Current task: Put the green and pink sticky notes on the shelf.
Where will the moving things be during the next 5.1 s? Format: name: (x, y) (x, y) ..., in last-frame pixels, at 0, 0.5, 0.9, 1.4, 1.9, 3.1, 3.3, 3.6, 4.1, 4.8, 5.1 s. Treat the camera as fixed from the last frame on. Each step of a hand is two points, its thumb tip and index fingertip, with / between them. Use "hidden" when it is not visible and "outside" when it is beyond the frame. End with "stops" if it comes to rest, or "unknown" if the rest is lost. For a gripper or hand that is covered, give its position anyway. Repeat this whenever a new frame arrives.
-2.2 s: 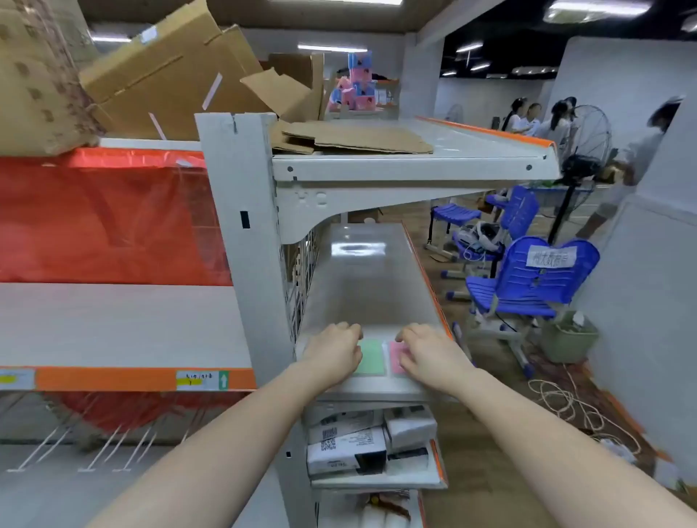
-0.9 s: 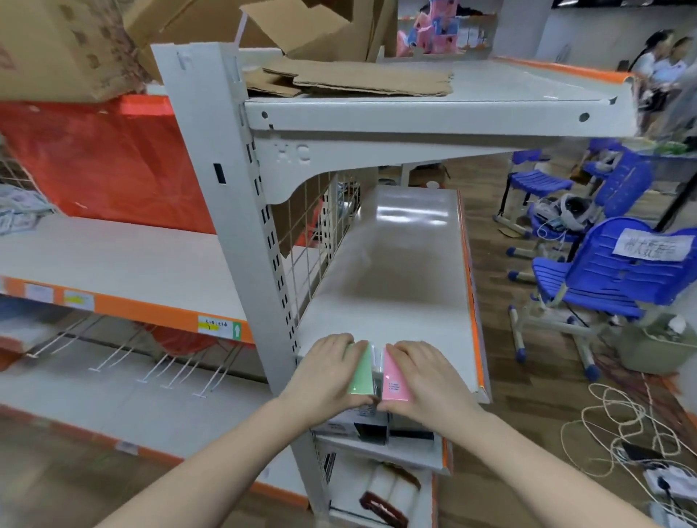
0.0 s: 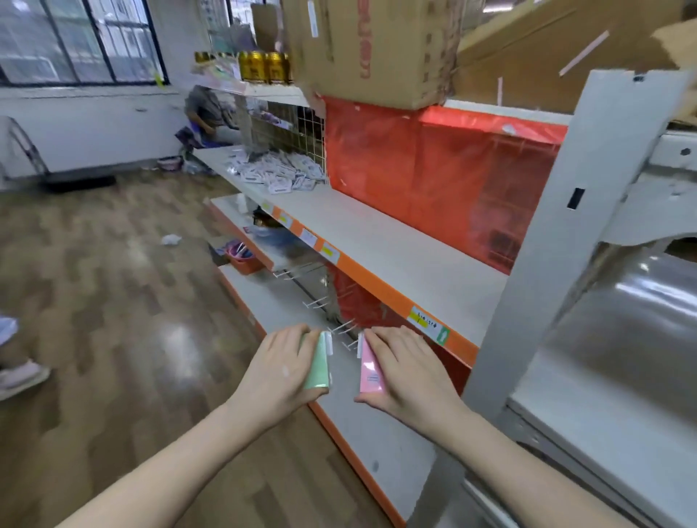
green sticky note pad: (319, 365) (247, 285) (275, 263) (355, 241) (418, 265) (464, 268) (479, 275) (487, 277) (486, 275) stops
pink sticky note pad: (370, 368) (286, 281) (305, 259) (377, 248) (442, 278) (497, 289) (511, 289) (520, 289) (520, 290) stops
left hand: (327, 390)/(315, 335) (244, 304)/(233, 266) (264, 276)/(264, 247) (348, 247)/(356, 224) (412, 266)/(424, 248) (446, 280)/(450, 281) (454, 299)/(465, 284) (456, 303)/(470, 287) (459, 296)/(471, 286) (428, 250)/(433, 259) (378, 232)/(386, 234)
right hand: (353, 397)/(371, 334) (267, 296)/(288, 257) (290, 270)/(306, 238) (358, 255)/(377, 234) (417, 269)/(443, 259) (473, 282)/(484, 281) (487, 285)/(496, 283) (492, 288)/(499, 286) (492, 285)/(504, 286) (446, 260)/(443, 260) (405, 239)/(405, 244)

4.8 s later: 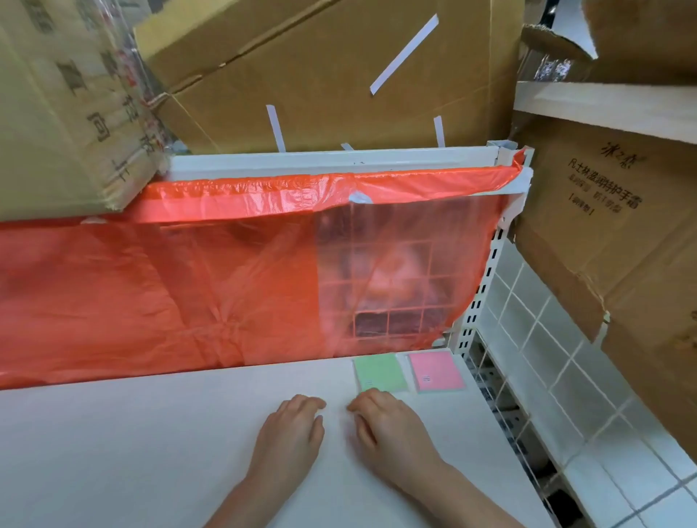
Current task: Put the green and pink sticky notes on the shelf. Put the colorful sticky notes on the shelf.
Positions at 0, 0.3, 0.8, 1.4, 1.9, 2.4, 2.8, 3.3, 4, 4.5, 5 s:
rainbow striped sticky note pad: hidden hidden hidden hidden hidden hidden outside outside (20, 521) (219, 489) (235, 479)
rainbow striped sticky note pad: hidden hidden outside outside outside outside outside outside (158, 483) (312, 476) (310, 455)
left hand: (316, 424)/(327, 424) (199, 470)/(211, 450) outside outside outside outside outside outside (17, 487)/(29, 480) (201, 489)/(203, 441) (228, 506)/(236, 444)
right hand: (358, 421)/(349, 419) (272, 447)/(265, 441) outside/(38, 507) outside outside outside outside outside (149, 472)/(155, 478) (294, 497)/(344, 451) (297, 487)/(302, 460)

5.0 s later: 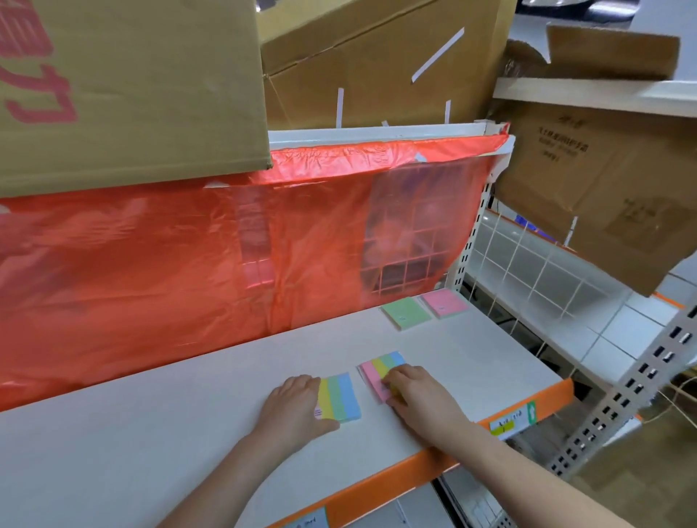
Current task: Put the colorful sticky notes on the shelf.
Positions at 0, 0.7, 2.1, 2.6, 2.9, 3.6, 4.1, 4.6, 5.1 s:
rainbow striped sticky note pad: (337, 397) (334, 342) (371, 325) (372, 326) (371, 323) (372, 322) stops
rainbow striped sticky note pad: (382, 372) (364, 327) (381, 337) hidden hidden hidden hidden hidden hidden
left hand: (341, 415)/(325, 375) (342, 351)/(322, 322) (375, 342)/(365, 305) (375, 340)/(368, 303) (377, 336)/(367, 302) (376, 336)/(368, 300) (375, 335)/(367, 300) (376, 341)/(366, 300) (319, 346)/(317, 335)
right hand: (388, 389)/(382, 374) (371, 349)/(363, 326) (415, 320)/(406, 316) (399, 326)/(396, 323) (400, 323)/(395, 321) (420, 334)/(410, 327) (421, 339)/(413, 330) (418, 324)/(407, 318) (380, 328)/(371, 333)

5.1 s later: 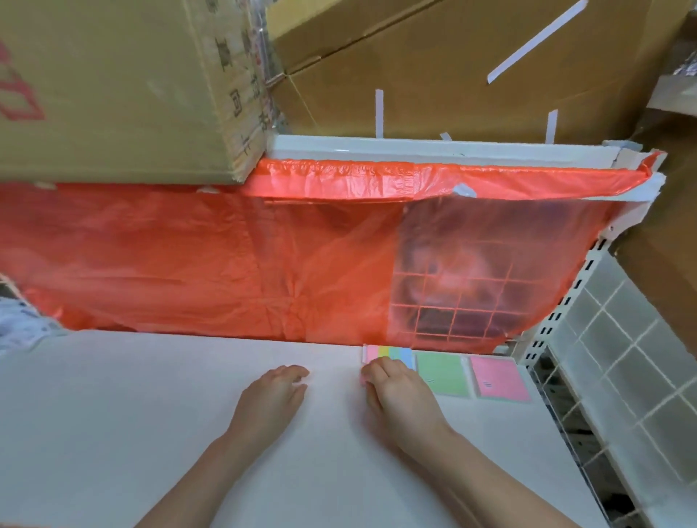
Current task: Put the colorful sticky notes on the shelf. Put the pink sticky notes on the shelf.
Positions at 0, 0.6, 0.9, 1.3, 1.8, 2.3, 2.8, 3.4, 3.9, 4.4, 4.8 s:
pink sticky note pad: hidden hidden hidden hidden hidden hidden outside outside (102, 425) (105, 432) (124, 421)
pink sticky note pad: hidden hidden hidden hidden hidden hidden outside (60, 394) (163, 437) (145, 445) (164, 439)
left hand: (302, 378)/(309, 363) (29, 461)/(53, 435) outside outside outside outside outside outside (78, 426)/(102, 399) (95, 457)/(124, 400) (118, 443)/(148, 393)
right hand: (374, 386)/(366, 385) (152, 447)/(149, 438) (16, 487)/(16, 477) outside outside outside outside (58, 394)/(92, 365) (156, 451)/(195, 410) (128, 475)/(163, 408) (143, 466)/(185, 407)

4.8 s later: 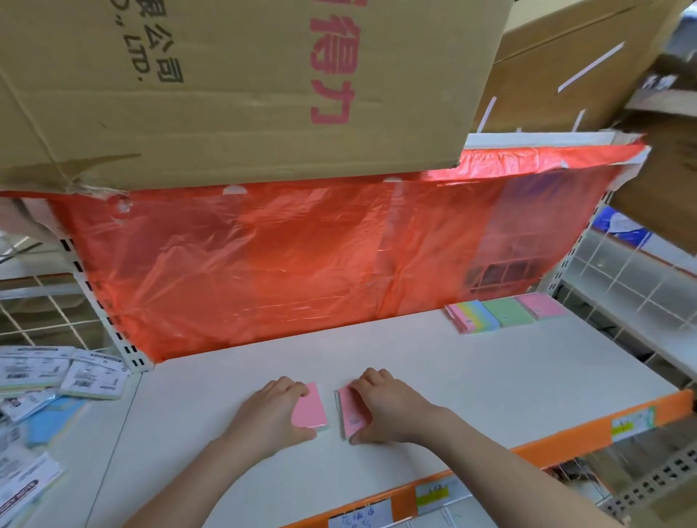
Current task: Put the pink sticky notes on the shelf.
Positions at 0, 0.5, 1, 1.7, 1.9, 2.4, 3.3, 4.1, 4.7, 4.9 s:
pink sticky note pad: (308, 407) (389, 370) (487, 330) (524, 305) (521, 298) (517, 297) (556, 295) (555, 294) (550, 296) (549, 296)
pink sticky note pad: (352, 410) (430, 385) (529, 335) (546, 302) (540, 302) (534, 304) hidden (560, 308) stops
left hand: (319, 424)/(313, 380) (399, 389)/(394, 345) (502, 346)/(490, 309) (537, 317)/(522, 288) (533, 310)/(519, 282) (530, 308)/(516, 281) (566, 305)/(547, 285) (543, 295)/(537, 283) (552, 313)/(542, 304) (545, 311)/(539, 306)
right hand: (351, 435)/(351, 382) (422, 406)/(428, 358) (521, 354)/(519, 318) (550, 316)/(544, 291) (547, 317)/(530, 286) (541, 317)/(525, 290) (604, 330)/(588, 323) (581, 305)/(577, 298) (573, 309)/(566, 301) (572, 308)/(564, 301)

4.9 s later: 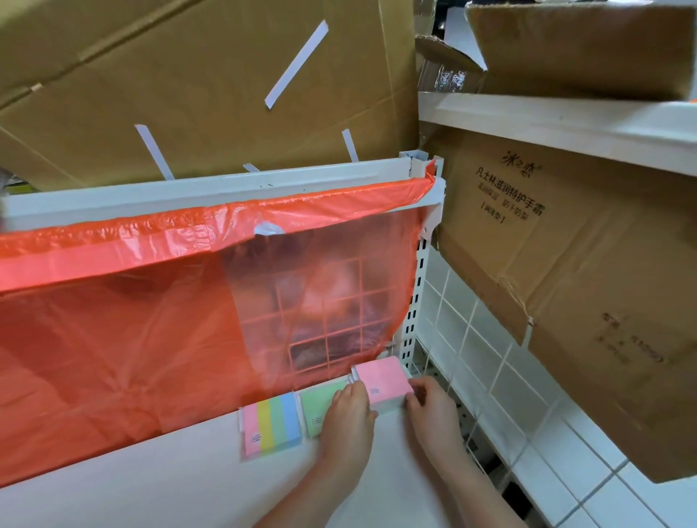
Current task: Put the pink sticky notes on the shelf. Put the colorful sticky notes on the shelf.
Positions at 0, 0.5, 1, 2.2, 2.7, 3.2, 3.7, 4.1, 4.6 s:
pink sticky note pad: (382, 380) (382, 380) (384, 379) hidden hidden hidden hidden hidden (368, 386)
left hand: (372, 406)/(366, 397) (375, 402)/(369, 398) (367, 398)/(363, 393) outside unknown
right hand: (412, 396)/(405, 383) (411, 397)/(405, 382) (416, 392)/(414, 373) outside outside outside outside outside outside

